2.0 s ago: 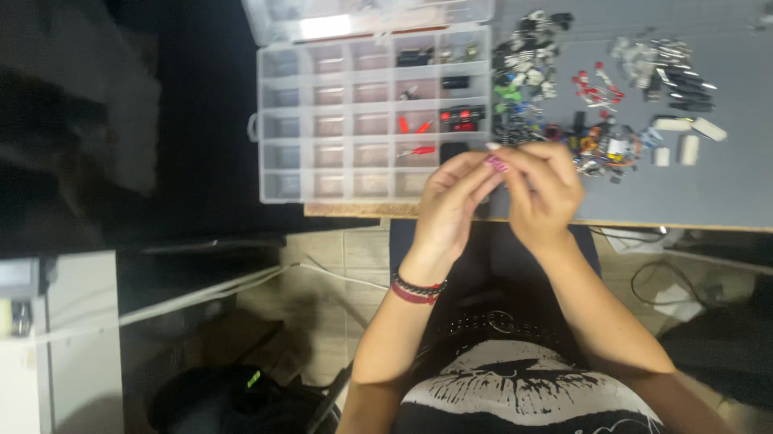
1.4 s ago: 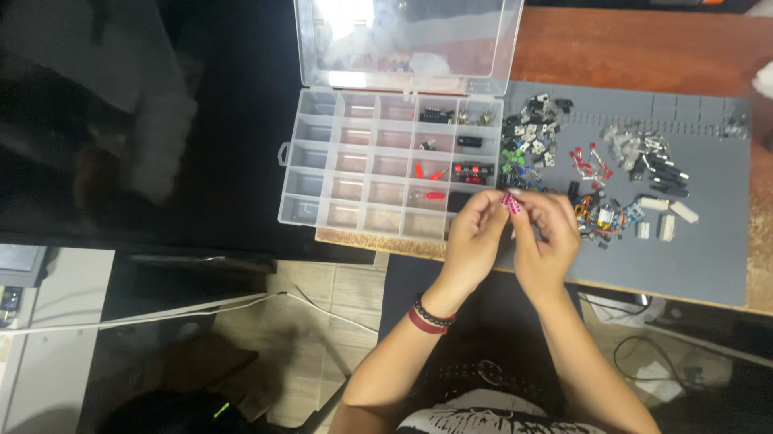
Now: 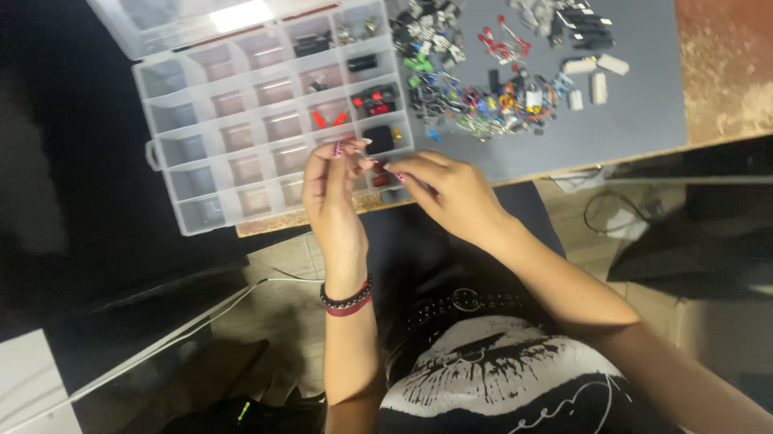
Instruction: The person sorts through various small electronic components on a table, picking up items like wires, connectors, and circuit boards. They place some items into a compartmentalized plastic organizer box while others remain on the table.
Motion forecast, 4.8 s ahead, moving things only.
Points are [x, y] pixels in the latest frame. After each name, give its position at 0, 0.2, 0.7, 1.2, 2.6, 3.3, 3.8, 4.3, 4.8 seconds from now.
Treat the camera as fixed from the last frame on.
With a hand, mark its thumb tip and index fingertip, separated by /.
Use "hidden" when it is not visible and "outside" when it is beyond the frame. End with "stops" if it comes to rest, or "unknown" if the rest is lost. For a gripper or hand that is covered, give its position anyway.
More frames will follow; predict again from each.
blue micro servo with orange cable: [534, 99] [534, 99] hidden hidden [449, 65] [434, 39] [439, 41] [361, 25] [295, 23]
small blue capacitor: [377, 165] [382, 165] [406, 163] stops
left hand: [336, 152]/[349, 149] [345, 149]/[358, 150] [363, 151]/[374, 150] [375, 139]/[391, 139] [452, 71]/[436, 47] [431, 35]/[417, 7] [430, 57]/[426, 35] [360, 40]/[335, 16] [291, 43]/[267, 21]
right hand: [403, 175]/[390, 171] [406, 179]/[386, 171] [477, 116]/[481, 84] [484, 82]/[484, 80] outside/[514, 34] [472, 48]/[468, 62] [483, 45]/[475, 52] [490, 67]/[490, 79] [524, 54]/[524, 63]

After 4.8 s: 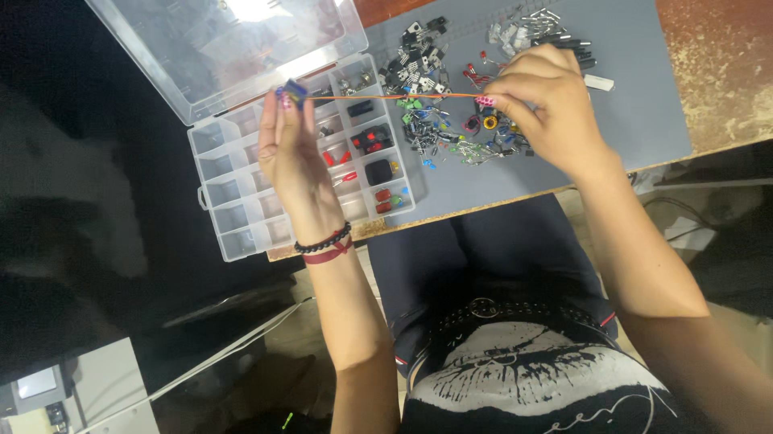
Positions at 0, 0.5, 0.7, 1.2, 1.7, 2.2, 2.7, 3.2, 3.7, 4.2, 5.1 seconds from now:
blue micro servo with orange cable: [294, 93] [247, 112] [225, 114] [292, 84] [276, 97] [283, 96] [304, 121] [288, 122] [279, 110] [259, 106] [379, 118]
left hand: [289, 109]/[274, 94] [243, 125]/[223, 117] [226, 131]/[205, 118] [293, 106]/[260, 94] [274, 120]/[247, 109] [286, 119]/[263, 108] [301, 141]/[275, 145] [280, 140]/[264, 142] [275, 130]/[257, 129] [257, 124]/[244, 110] [373, 132]/[362, 104]
right hand: [486, 94]/[487, 102] [478, 103]/[488, 135] [448, 150]/[483, 169] [389, 85]/[438, 38] [355, 123]/[355, 119] [444, 107]/[458, 134] [380, 148]/[389, 128] [421, 137]/[422, 135] [486, 133]/[470, 129] [489, 128]/[501, 175] [418, 148]/[414, 150]

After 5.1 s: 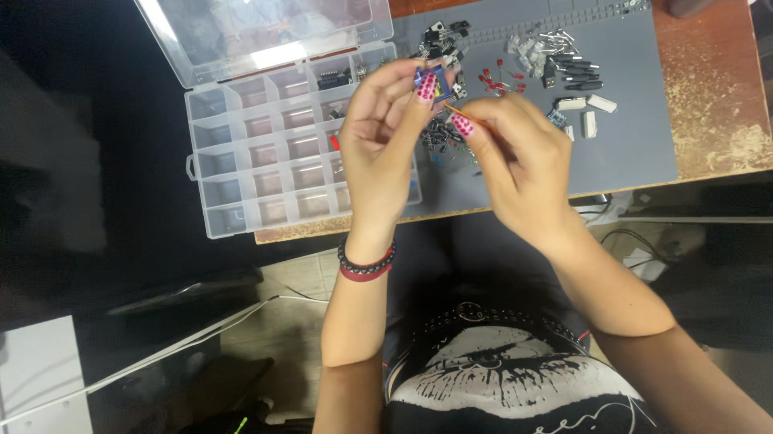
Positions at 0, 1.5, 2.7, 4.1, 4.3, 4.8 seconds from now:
blue micro servo with orange cable: [434, 84] [447, 129] [391, 107] [463, 147] [468, 150] [464, 140]
left hand: [428, 96]/[420, 66] [446, 139]/[436, 107] [399, 114]/[380, 98] [464, 163]/[455, 121] [471, 161]/[468, 131] [471, 151]/[467, 121]
right hand: [467, 120]/[461, 124] [462, 109]/[459, 139] [439, 144]/[437, 154] [475, 125]/[483, 156] [477, 137]/[487, 159] [465, 134]/[449, 140]

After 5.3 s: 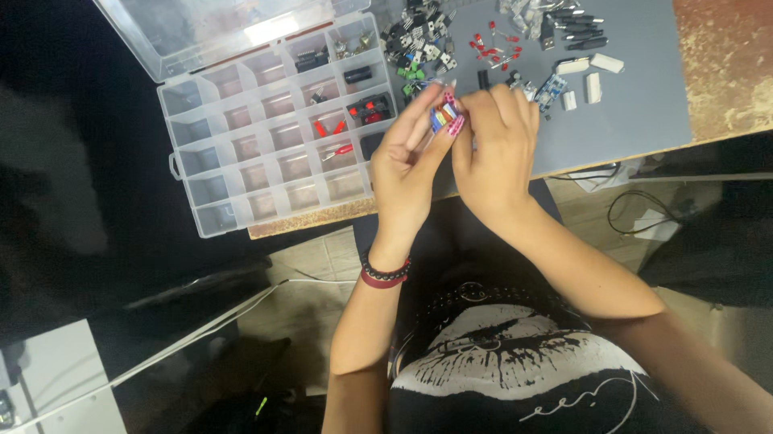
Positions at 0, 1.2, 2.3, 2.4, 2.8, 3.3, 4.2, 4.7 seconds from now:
blue micro servo with orange cable: [444, 117] [453, 144] [446, 153] [449, 155] [444, 145] [430, 134] [377, 157] [232, 94]
left hand: [456, 127]/[436, 84] [456, 158]/[456, 132] [441, 157]/[421, 93] [442, 156]/[455, 120] [427, 161]/[447, 116] [439, 148]/[427, 109] [385, 162]/[367, 138] [238, 97]/[218, 68]
right hand: [466, 108]/[456, 114] [465, 115]/[459, 116] [463, 110]/[462, 107] [463, 110]/[462, 108] [464, 115]/[461, 114] [460, 125]/[450, 131] [387, 156]/[383, 177] [429, 203]/[431, 211]

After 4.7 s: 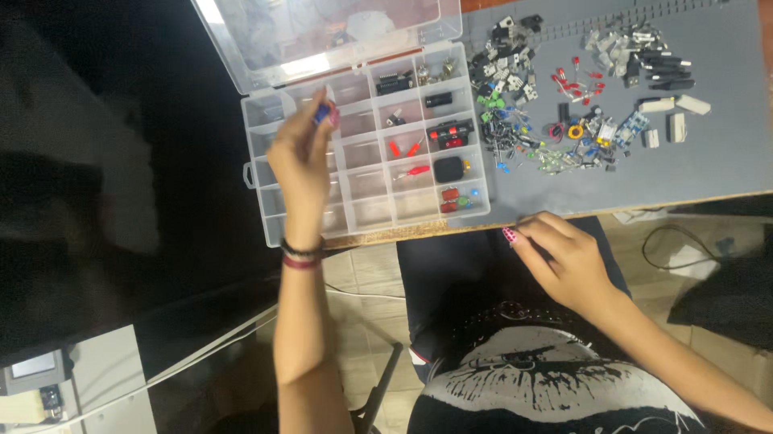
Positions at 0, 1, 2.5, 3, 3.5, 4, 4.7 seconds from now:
blue micro servo with orange cable: [324, 115] [352, 96] [359, 98] stops
small component with red and black wires: [554, 131] [554, 131] [561, 138] [571, 126] [544, 149] [550, 154] [558, 153]
left hand: [335, 119]/[323, 91] [338, 101]/[365, 95] [534, 204]/[540, 192] [552, 155]/[556, 127] [564, 166]/[552, 135] [557, 159]/[560, 131] [566, 149]/[576, 142]
right hand: [514, 236]/[514, 243] [500, 260]/[503, 260] [568, 144]/[581, 129] [591, 123]/[590, 117] [560, 138]/[555, 135] [563, 158]/[570, 144] [575, 151]/[594, 152]

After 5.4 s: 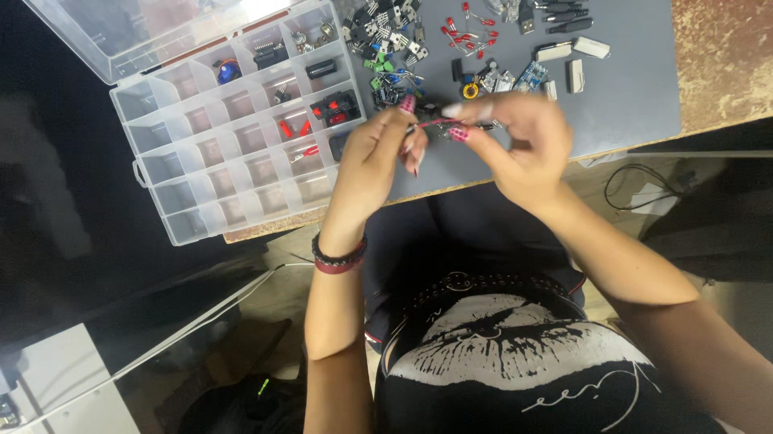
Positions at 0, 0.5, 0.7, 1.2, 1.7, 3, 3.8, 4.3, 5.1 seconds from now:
small component with red and black wires: [428, 123] [415, 143] [416, 142] [425, 131] [420, 130] [416, 122] [417, 131] [414, 112] [410, 129]
left hand: [403, 109]/[414, 150] [392, 127]/[404, 150] [393, 123]/[396, 166] [399, 133]/[419, 157] [386, 128]/[398, 164] [387, 132]/[400, 139] [387, 126]/[404, 154] [384, 117]/[398, 105] [384, 121]/[393, 159]
right hand: [463, 128]/[482, 112] [443, 154]/[431, 150] [440, 148]/[448, 141] [446, 128]/[444, 116] [466, 130]/[440, 111] [467, 128]/[466, 109] [448, 134]/[449, 129] [446, 106]/[459, 127] [462, 107]/[443, 118]

